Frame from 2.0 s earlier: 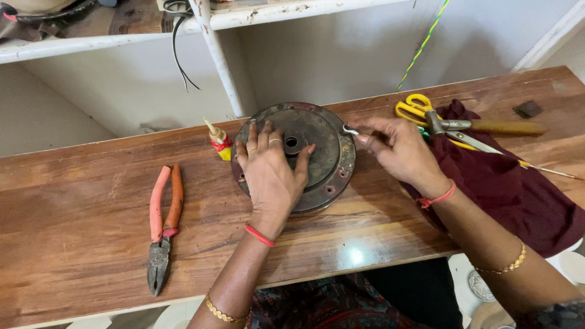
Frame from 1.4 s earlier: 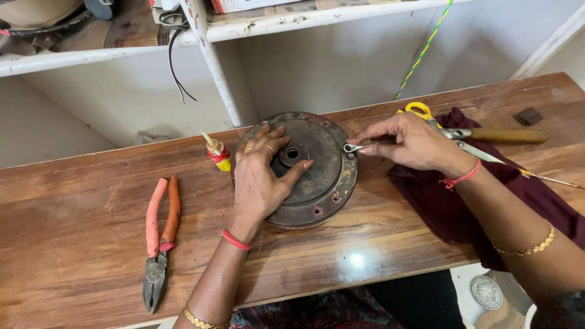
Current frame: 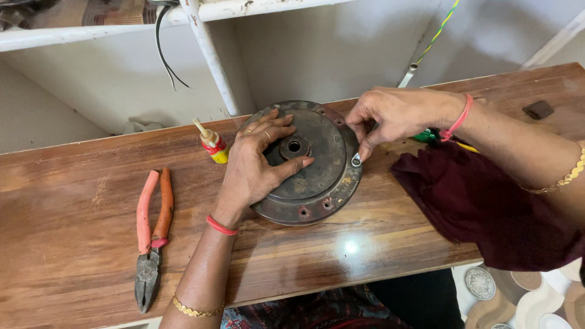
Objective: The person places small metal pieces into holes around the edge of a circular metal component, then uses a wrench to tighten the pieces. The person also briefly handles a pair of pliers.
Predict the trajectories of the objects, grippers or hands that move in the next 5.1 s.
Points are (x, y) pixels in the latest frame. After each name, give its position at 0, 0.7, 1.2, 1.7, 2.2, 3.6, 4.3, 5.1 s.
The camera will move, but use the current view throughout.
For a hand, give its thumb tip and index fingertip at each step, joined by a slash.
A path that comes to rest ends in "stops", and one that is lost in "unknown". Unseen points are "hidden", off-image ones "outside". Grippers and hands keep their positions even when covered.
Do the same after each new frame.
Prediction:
silver wrench: (385, 113) (423, 152) (420, 169) (415, 168) stops
pliers with pink and orange handles: (152, 238) (152, 238) (152, 238) (152, 238) (152, 238) (360, 92) (354, 76) (360, 74)
left hand: (307, 164)/(292, 130) (308, 161)/(291, 131) (307, 156)/(288, 127) (307, 157)/(287, 128) (287, 145)/(273, 126) (373, 70)/(336, 24) (363, 86)/(341, 56) (359, 84)/(349, 66)
right hand: (363, 159)/(368, 148) (383, 149)/(402, 157) (368, 182)/(378, 174) (456, 117)/(466, 106) (411, 112)/(419, 104) (353, 54)/(356, 53) (353, 56)/(367, 48) (353, 51)/(356, 44)

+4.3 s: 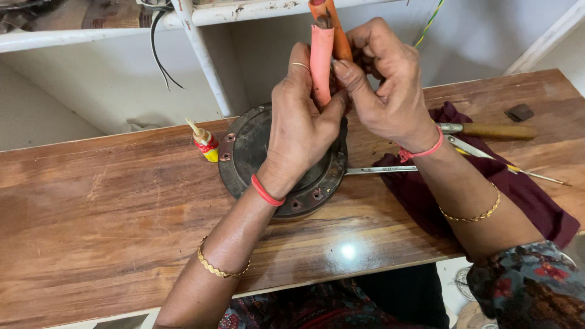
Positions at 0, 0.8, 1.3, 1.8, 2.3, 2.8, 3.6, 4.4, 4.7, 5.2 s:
pliers with pink and orange handles: (331, 78) (337, 76) (368, 83) (391, 81) (379, 82) (388, 90) (373, 97) (380, 105) (389, 109) (372, 101)
left hand: (345, 88)/(323, 59) (341, 86)/(331, 69) (376, 94)/(354, 73) (421, 87)/(384, 53) (414, 83)/(355, 64) (413, 119)/(384, 46) (392, 128)/(374, 72) (392, 126)/(390, 101) (385, 137)/(389, 118) (391, 95)/(358, 53)
right hand: (333, 59)/(348, 52) (334, 55)/(338, 48) (367, 48)/(374, 72) (390, 52)/(391, 42) (375, 27)/(368, 46) (436, 58)/(365, 39) outside/(364, 37) (389, 22)/(369, 1) (412, 52)/(374, 39) outside/(360, 8)

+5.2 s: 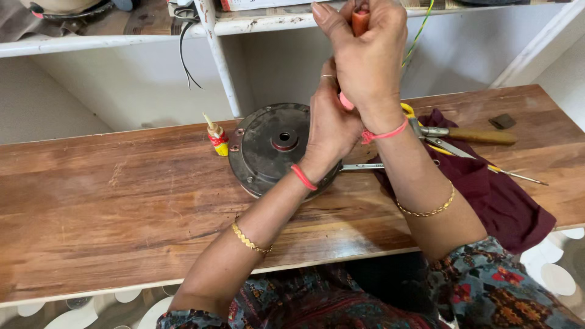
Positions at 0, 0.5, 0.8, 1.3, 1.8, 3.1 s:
pliers with pink and orange handles: (350, 91) (347, 93) (355, 98) (353, 109) (380, 95) (401, 67)
left hand: (376, 98)/(348, 64) (386, 103)/(375, 87) (385, 120)/(386, 102) (370, 133)/(364, 54) (326, 139)/(283, 99) (341, 180)/(317, 124)
right hand: (319, 3)/(347, 28) (347, 32)/(339, 24) (384, 36)/(361, 55) (350, 24)/(351, 35) (390, 71)/(397, 51) (418, 45)/(417, 21)

